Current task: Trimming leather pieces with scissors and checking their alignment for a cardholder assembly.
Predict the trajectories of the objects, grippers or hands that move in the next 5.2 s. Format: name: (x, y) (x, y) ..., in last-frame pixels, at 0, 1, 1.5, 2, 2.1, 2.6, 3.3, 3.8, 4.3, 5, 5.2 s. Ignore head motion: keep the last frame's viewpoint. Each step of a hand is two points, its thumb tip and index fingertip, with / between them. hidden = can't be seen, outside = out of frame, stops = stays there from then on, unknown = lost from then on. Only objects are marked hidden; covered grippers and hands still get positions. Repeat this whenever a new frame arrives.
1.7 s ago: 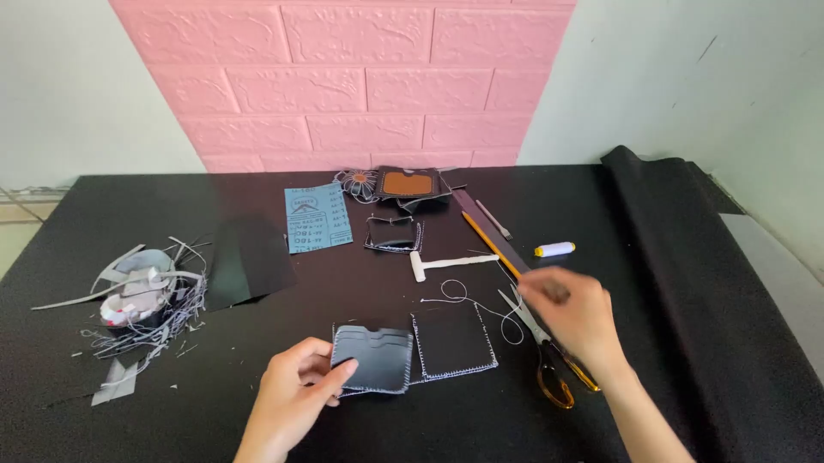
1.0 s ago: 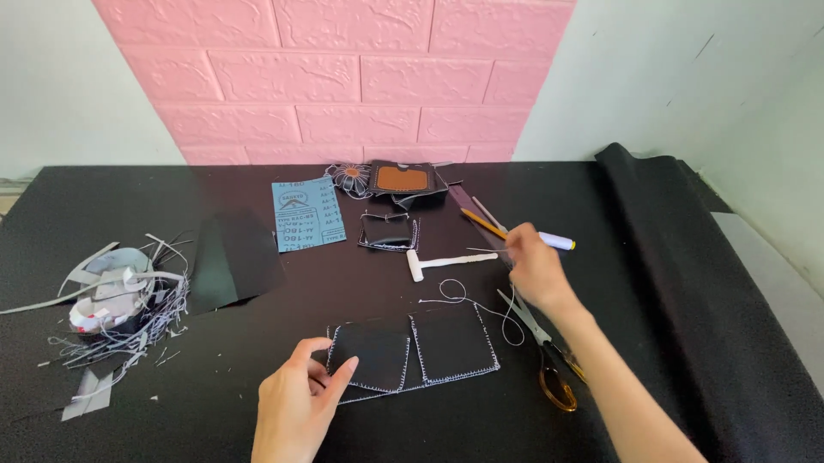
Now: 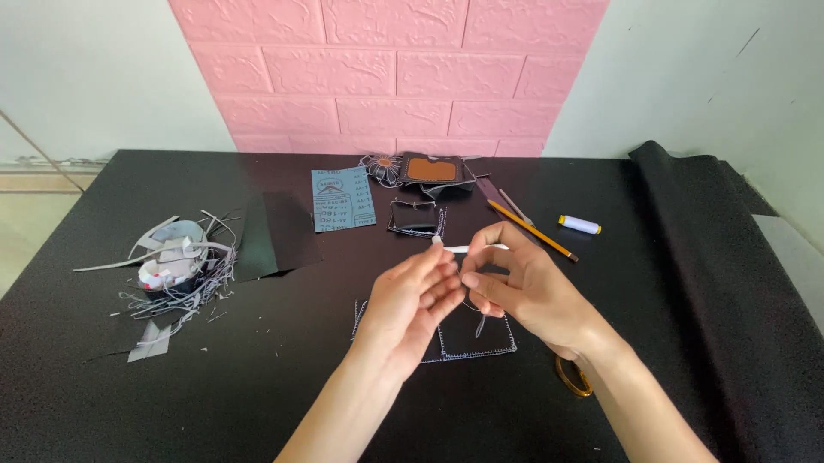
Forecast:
small black stitched leather card pocket: (362, 322) (362, 322) (362, 322) (362, 322) (362, 322) (403, 336) (403, 332) (410, 322) (424, 327) (400, 319) (391, 320)
wide black stitched leather wallet body: (451, 334) (451, 334) (451, 334) (451, 334) (451, 334) (451, 334) (451, 334) (446, 315) (453, 331) (442, 312) (436, 318)
needle with white thread: (476, 302) (363, 255) (484, 295) (517, 328) (504, 329) (630, 367) (565, 342) (574, 333) (559, 335) (538, 330) (584, 315)
left hand: (440, 244)/(453, 253) (150, 194)/(128, 169) (318, 230)/(320, 243) (502, 326)/(510, 350) (476, 321)/(469, 325) (403, 334)/(362, 332) (384, 331)/(378, 304) (391, 310)/(399, 286) (412, 339)/(406, 288) (386, 322)/(393, 283) (375, 323)/(388, 302)
right hand: (468, 282)/(464, 259) (558, 318)/(568, 334) (659, 305)/(664, 275) (510, 328)/(497, 317) (565, 292)/(567, 282) (679, 219)/(686, 222) (444, 320)/(441, 326) (461, 311)/(456, 306) (456, 315)/(453, 313) (548, 270)/(550, 262) (673, 228)/(678, 226)

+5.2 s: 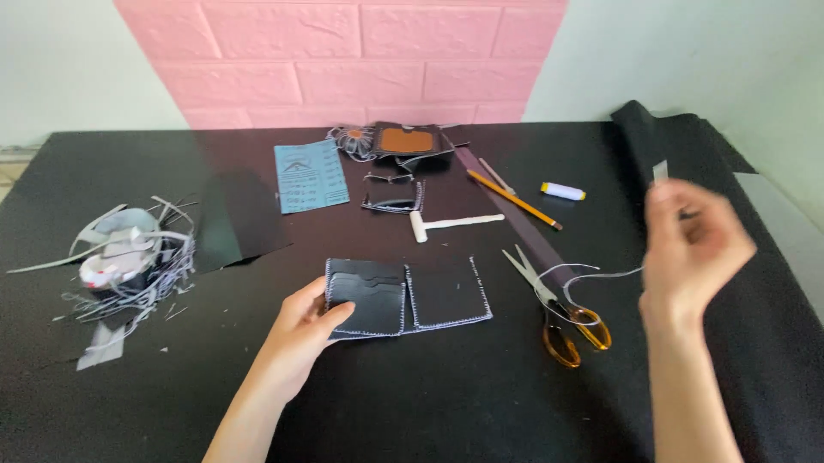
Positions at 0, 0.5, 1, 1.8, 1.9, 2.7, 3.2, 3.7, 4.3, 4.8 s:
small black stitched leather card pocket: (366, 302) (367, 307) (366, 311) (366, 311) (366, 311) (366, 311) (363, 331) stops
needle with white thread: (573, 283) (613, 284) (553, 286) stops
small white mallet: (449, 224) (449, 224) (435, 225) (414, 286) (415, 273) (422, 320) (423, 325) (409, 292) (415, 338) (414, 350)
left hand: (351, 305)/(364, 282) (376, 333)/(332, 254) (371, 338)/(360, 276) (373, 333)/(371, 301) (372, 334)/(373, 302) (369, 331)/(370, 299) (363, 332)/(362, 299) (383, 367)/(372, 304) (382, 390)/(372, 304) (319, 314)/(340, 285)
right hand: (660, 186)/(665, 183) (489, 239)/(485, 239) (455, 226)/(450, 219) (444, 305)/(424, 274) (445, 295)/(425, 261) (467, 339)/(431, 310) (470, 343)/(429, 313) (451, 313)/(417, 280) (464, 355)/(423, 326) (470, 361)/(424, 336)

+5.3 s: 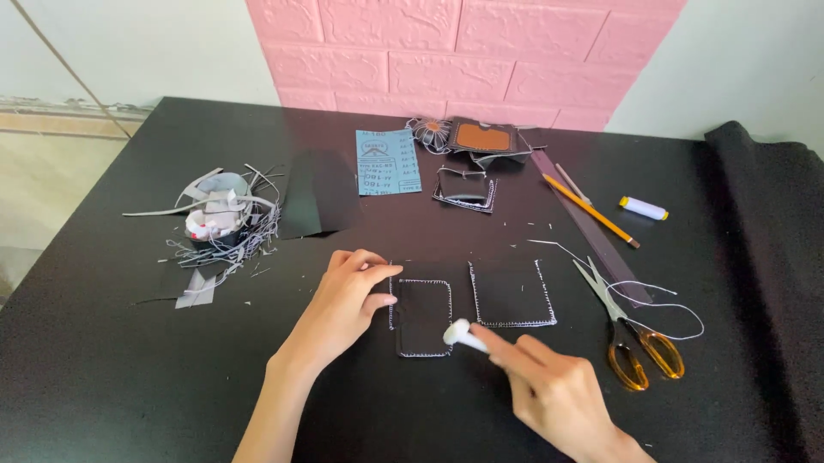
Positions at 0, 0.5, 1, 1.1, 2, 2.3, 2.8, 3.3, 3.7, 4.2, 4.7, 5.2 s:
small black stitched leather card pocket: (424, 318) (428, 318) (430, 327) (430, 329) (421, 322) (432, 304) (428, 309) (422, 268) (427, 279) (420, 279) (452, 290) (469, 270)
small white mallet: (470, 340) (494, 321) (471, 318) (481, 301) (461, 296) (488, 276) (484, 286) (526, 264) (527, 265) (540, 257) (538, 264) (538, 257)
left hand: (390, 298)/(399, 270) (426, 338)/(422, 302) (434, 371)/(438, 294) (432, 374)/(439, 295) (409, 363)/(402, 265) (368, 279)/(371, 251) (409, 332)/(393, 293) (394, 274)/(380, 272) (398, 276)/(389, 271) (392, 277)/(383, 257) (418, 286)/(418, 255) (430, 279)/(433, 278)
right hand: (524, 358)/(482, 328) (528, 342)/(507, 311) (507, 335)/(480, 309) (518, 323)/(488, 293) (496, 318)/(469, 286) (511, 299)/(490, 274) (506, 310)/(491, 282) (544, 290)/(532, 265) (541, 290)/(531, 261) (546, 289)/(542, 249) (513, 287)/(500, 270) (505, 278)/(504, 273)

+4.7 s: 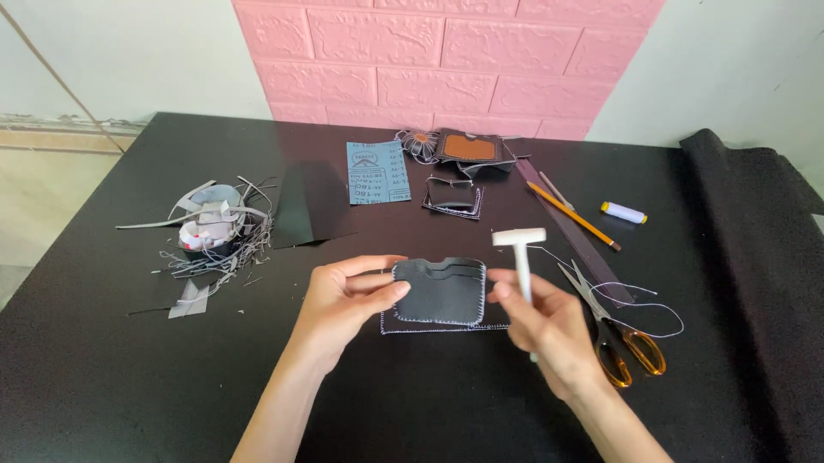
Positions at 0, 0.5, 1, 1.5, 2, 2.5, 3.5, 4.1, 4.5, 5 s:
small black stitched leather card pocket: (439, 292) (455, 273) (439, 264) (427, 254) (421, 250) (439, 253) (423, 273) (430, 296) (427, 301) (435, 302)
small white mallet: (523, 268) (522, 260) (519, 245) hidden hidden hidden (431, 252) stops
left hand: (407, 290)/(407, 260) (418, 282)/(421, 282) (412, 279)/(407, 269) (397, 277)/(392, 259) (388, 267)/(387, 252) (410, 279)/(402, 253) (394, 261)/(388, 258) (407, 268)/(407, 269) stops
right hand: (499, 290)/(486, 274) (492, 281)/(490, 276) (502, 250)/(480, 258) (457, 259)/(454, 263) (471, 231)/(444, 236) (462, 262)/(451, 250) (456, 277)/(445, 267) (460, 268)/(451, 268) (461, 271)/(450, 269) (465, 271)/(460, 264)

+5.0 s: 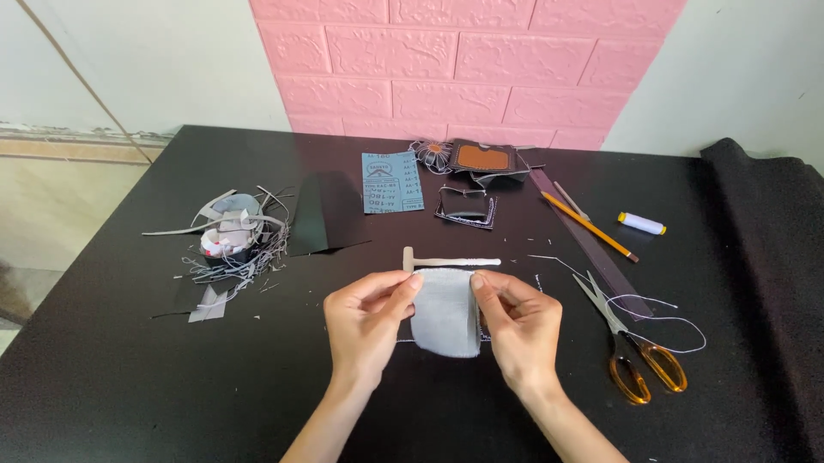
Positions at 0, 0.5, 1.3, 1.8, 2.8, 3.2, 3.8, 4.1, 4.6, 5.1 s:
small black stitched leather card pocket: (445, 311) (441, 303) (441, 313) (454, 267) (462, 299) (461, 298) (465, 305) (466, 306) (468, 310) (457, 330)
left hand: (418, 279)/(415, 276) (417, 278)/(420, 283) (414, 278)/(417, 286) (418, 276)/(437, 276) (426, 283)/(429, 307) (420, 283)/(437, 307) (427, 288)/(443, 306) (429, 288)/(447, 313) (431, 288)/(445, 303) (446, 319)/(450, 310)
right hand: (477, 282)/(472, 274) (473, 292)/(464, 276) (476, 298)/(471, 287) (453, 334)/(458, 310) (441, 334)/(435, 343) (441, 339)/(441, 350) (445, 344)/(443, 357) (451, 329)/(440, 339) (446, 335)/(440, 360) (469, 328)/(462, 312)

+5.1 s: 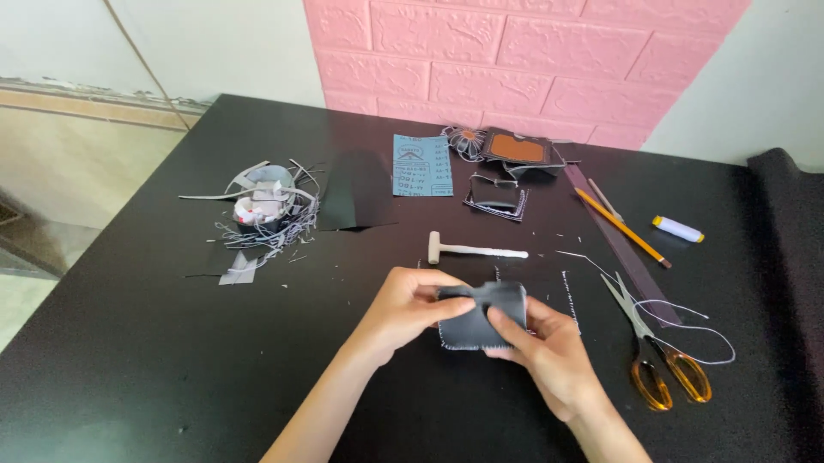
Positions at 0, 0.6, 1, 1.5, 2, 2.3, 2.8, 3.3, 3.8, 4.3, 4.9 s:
small black stitched leather card pocket: (482, 316) (496, 323) (495, 327) (487, 340) (535, 329) (591, 354) (545, 405) (537, 408) (497, 392) (432, 407) (432, 408)
black leather offcut sheet with grey back: (355, 192) (356, 174) (375, 171) (322, 108) (393, 212) (482, 416) (477, 410) (461, 387) (441, 373) stops
left hand: (472, 304)/(476, 296) (344, 226)/(379, 194) (348, 167)/(365, 157) (263, 57)/(249, 56) (361, 231)/(376, 252) outside/(474, 453) (459, 405)/(443, 376) (425, 367)/(425, 359) (392, 388)/(389, 344) (392, 446)/(381, 373) (398, 405)/(385, 365)
right hand: (494, 316)/(487, 300) (503, 321)/(498, 304) (503, 328)/(498, 309) (497, 334)/(486, 325) (552, 329)/(543, 310) (611, 353)/(601, 331) (565, 402)/(564, 370) (552, 408)/(546, 376) (513, 390)/(508, 363) (441, 397)/(441, 380) (440, 403)/(436, 370)

